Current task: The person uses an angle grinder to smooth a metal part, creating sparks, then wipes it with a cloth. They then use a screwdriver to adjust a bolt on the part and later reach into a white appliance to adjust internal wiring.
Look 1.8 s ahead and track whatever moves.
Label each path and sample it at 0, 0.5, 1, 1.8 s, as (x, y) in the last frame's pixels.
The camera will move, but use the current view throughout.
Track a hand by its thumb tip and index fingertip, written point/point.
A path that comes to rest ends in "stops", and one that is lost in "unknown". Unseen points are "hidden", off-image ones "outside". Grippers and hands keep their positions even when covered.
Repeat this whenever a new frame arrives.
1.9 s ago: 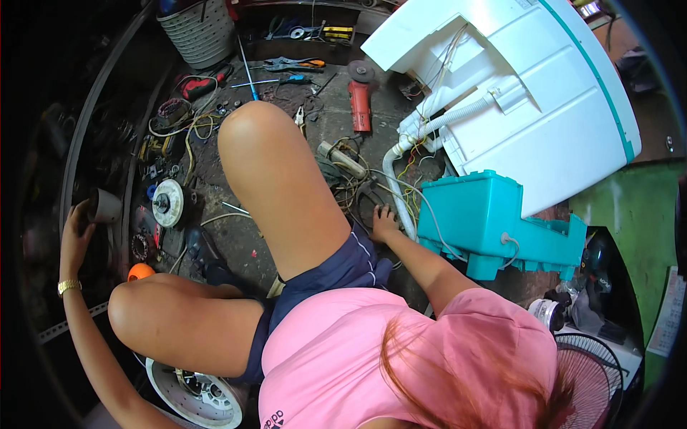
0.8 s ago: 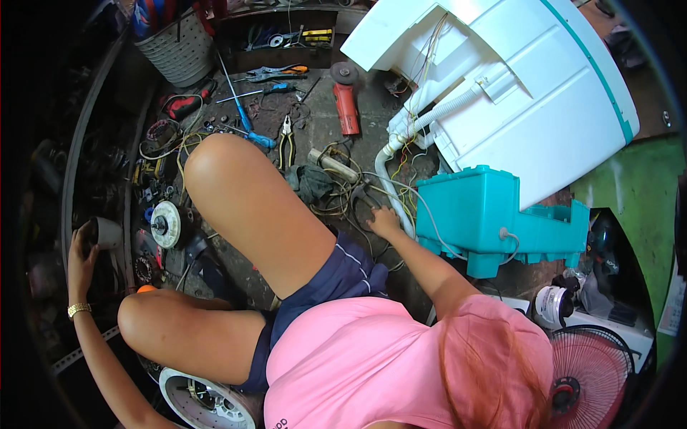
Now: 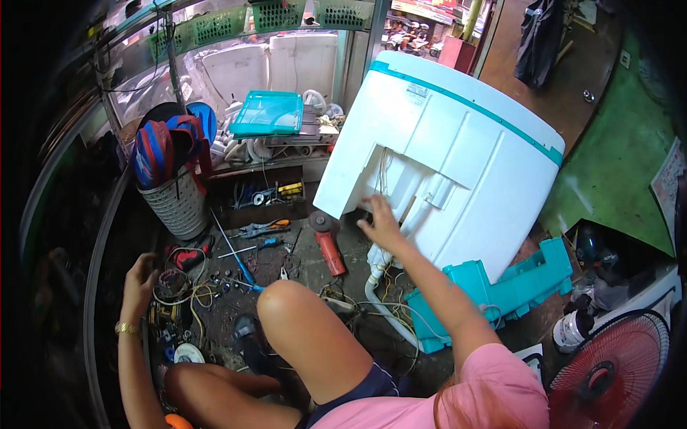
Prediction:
left hand: (163, 270)/(162, 258) (282, 216)/(282, 216) (326, 213)/(327, 214) (328, 208)/(332, 206)
right hand: (367, 222)/(374, 199) (415, 177)/(408, 140) (421, 154)/(406, 131) (433, 146)/(419, 125)

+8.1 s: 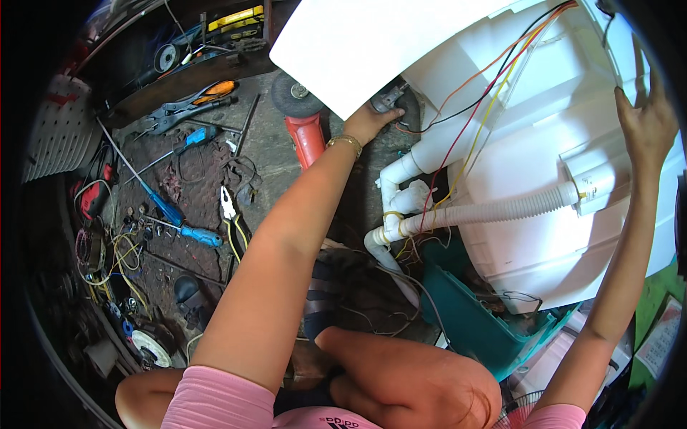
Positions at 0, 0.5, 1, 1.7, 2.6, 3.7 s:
screwdriver with blue and black handle: (189, 142) (189, 142) (189, 142) (189, 142) (189, 142) (249, 213)
small dark metal part: (388, 97) (391, 102) (360, 137) hidden hidden (181, 273)
left hand: (402, 115)/(373, 90) (401, 119)/(380, 88) (375, 144)/(358, 126) (111, 256)/(104, 229) (202, 289)/(195, 278) (190, 285)/(175, 256)

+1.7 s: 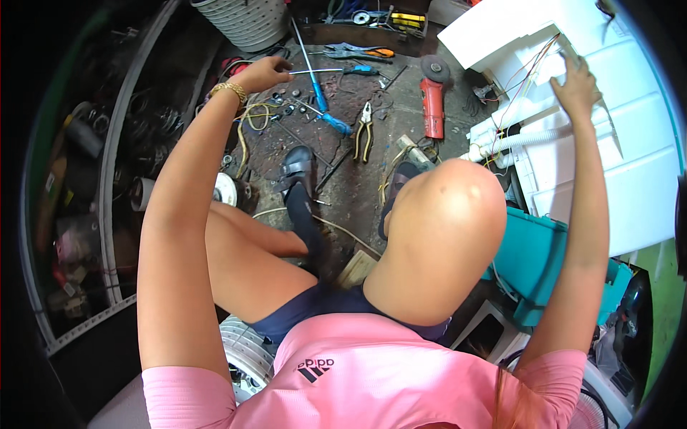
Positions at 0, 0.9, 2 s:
screwdriver with blue and black handle: (351, 70) (351, 70) (395, 101)
left hand: (289, 78)/(288, 68) (298, 175)/(295, 168) (300, 157)/(301, 132)
right hand: (556, 77)/(562, 53) (388, 162)/(390, 150) (399, 104)/(406, 103)

